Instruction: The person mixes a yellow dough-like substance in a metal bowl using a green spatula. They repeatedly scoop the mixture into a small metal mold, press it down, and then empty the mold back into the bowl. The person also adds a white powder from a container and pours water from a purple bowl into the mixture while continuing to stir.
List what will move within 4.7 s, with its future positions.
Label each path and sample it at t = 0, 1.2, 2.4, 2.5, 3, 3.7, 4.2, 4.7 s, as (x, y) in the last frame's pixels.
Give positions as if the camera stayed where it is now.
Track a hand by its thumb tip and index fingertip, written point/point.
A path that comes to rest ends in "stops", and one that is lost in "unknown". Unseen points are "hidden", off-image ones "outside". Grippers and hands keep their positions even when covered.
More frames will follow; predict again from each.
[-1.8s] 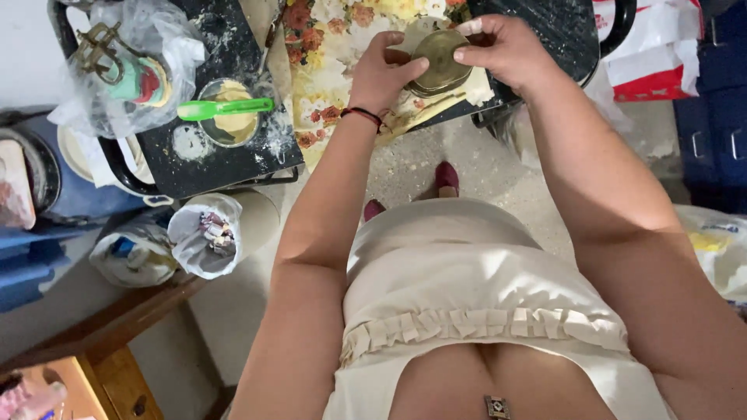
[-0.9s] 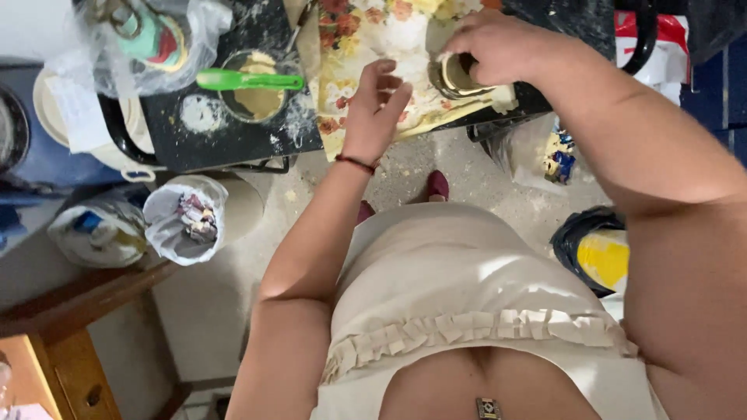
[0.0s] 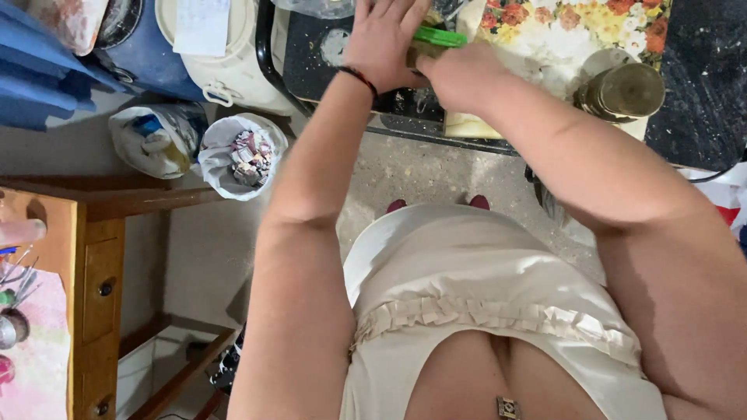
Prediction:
round brass mold: (622, 93) (642, 91) (618, 97) (618, 97) (618, 97) (618, 97) (618, 94) (629, 88)
small metal bowl of yellow dough: (423, 49) (402, 42) (402, 42) (423, 54) (411, 44) stops
green spatula: (437, 36) (437, 36) (437, 36) (436, 37) (421, 39) (443, 33) stops
left hand: (425, 80)/outside (646, 85)/(602, 84) (484, 106)/(506, 74) (441, 95)/(454, 62) (407, 71)/(398, 83) (549, 108)/(540, 73) (597, 87)/(582, 60) (606, 84)/(578, 53)
right hand: (449, 81)/(425, 73) (639, 196)/(665, 147) (639, 190)/(673, 138) (633, 186)/(663, 132) (614, 175)/(637, 115) (653, 98)/(663, 83) (624, 98)/(631, 83) (620, 92)/(635, 89)

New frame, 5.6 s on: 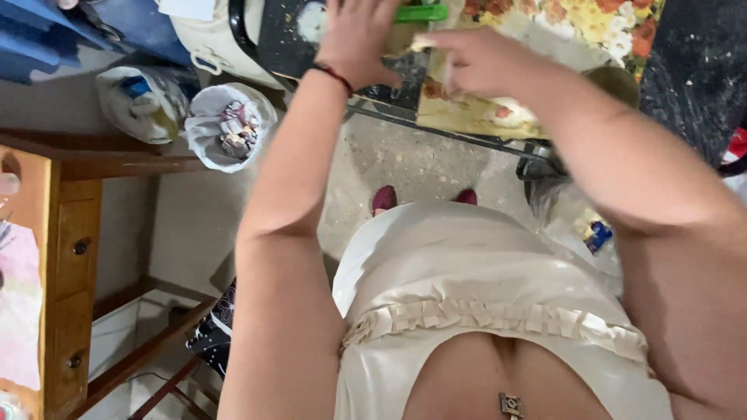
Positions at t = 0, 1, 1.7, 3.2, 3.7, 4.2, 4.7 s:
round brass mold: (613, 84) (613, 84) (641, 112) (598, 96) (598, 96) (593, 99) (593, 100)
small metal bowl of yellow dough: (400, 28) (415, 26) (408, 27) (393, 24) (386, 28) stops
green spatula: (417, 13) (417, 13) (417, 13) (406, 9) (377, 23) stops
left hand: (401, 85)/outside (429, 66)/outside (633, 125)/(622, 94) (386, 55)/(384, 58) (558, 105)/(552, 63) (582, 93)/(567, 56) (582, 95)/(562, 42)
right hand: (459, 77)/(421, 43) (471, 116)/(453, 59) (635, 238)/(664, 194) (593, 181)/(607, 124) (639, 106)/(646, 86) (612, 106)/(625, 94) (619, 97)/(633, 85)

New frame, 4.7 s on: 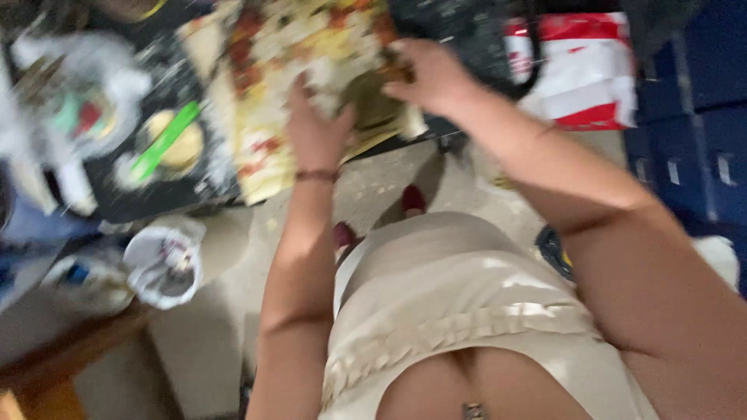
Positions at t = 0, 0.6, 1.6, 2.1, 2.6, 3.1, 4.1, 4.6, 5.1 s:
round brass mold: (372, 100) (386, 105) (386, 105) (386, 105) (386, 105) (375, 107) (393, 109) stops
metal screw clamp: hidden hidden outside outside (448, 297) (362, 244) (386, 93) (384, 99) (389, 96)
left hand: (351, 108)/(306, 79) (470, 187)/(451, 158) outside (702, 134)/(673, 100) (446, 265)/(420, 258) (373, 227)/(325, 208) (405, 139)/(373, 64) (397, 144)/(395, 66) (398, 143)/(398, 67)
right hand: (389, 87)/(397, 70) (707, 119)/(690, 140) outside (720, 56)/(716, 43) (467, 218)/(447, 207) (395, 141)/(362, 57) (394, 131)/(385, 35) (406, 137)/(418, 42) (418, 124)/(425, 71)

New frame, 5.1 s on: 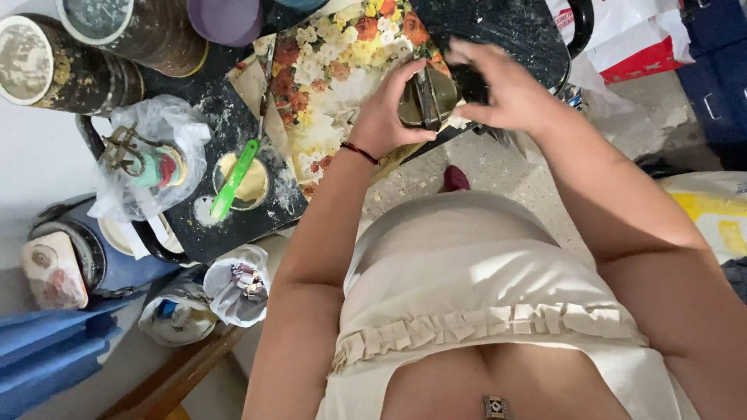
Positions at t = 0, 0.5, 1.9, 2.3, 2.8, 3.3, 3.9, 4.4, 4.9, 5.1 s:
round brass mold: (427, 100) (424, 100) (412, 107) (422, 110) (423, 103) (412, 106) (384, 132) (384, 132) (421, 101) (431, 101)
metal screw clamp: (427, 96) (421, 100) (411, 106) (415, 91) (412, 93) (408, 96) (388, 116) (388, 116) (414, 91) (420, 93)
left hand: (437, 138)/(425, 64) (435, 136)/(418, 64) (435, 132)/(407, 59) (426, 92)/(398, 78) (434, 89)/(399, 83) (420, 106)/(387, 82) (282, 200)/(205, 159) (279, 175)/(202, 157) (326, 197)/(269, 170) (370, 201)/(335, 168)
right hand: (456, 115)/(454, 62) (407, 62)/(444, 62) (425, 84)/(437, 81) (434, 74)/(427, 56) (428, 84)/(459, 65) (410, 31)/outside (274, 210)/(288, 216) (311, 196)/(303, 198) (431, 74)/(438, 55) (439, 89)/(459, 76)

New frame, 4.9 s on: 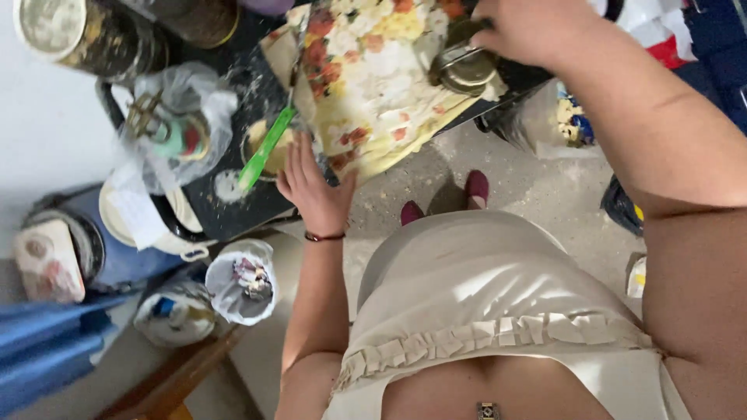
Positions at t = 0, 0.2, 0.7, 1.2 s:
round brass mold: (466, 64) (474, 65) outside outside
metal screw clamp: (460, 54) (463, 58) outside outside
left hand: (356, 171)/(304, 137) (403, 174)/(373, 135) (633, 167)/(642, 123) outside
right hand: (476, 38)/(480, 22) (479, 58)/(499, 45) outside outside

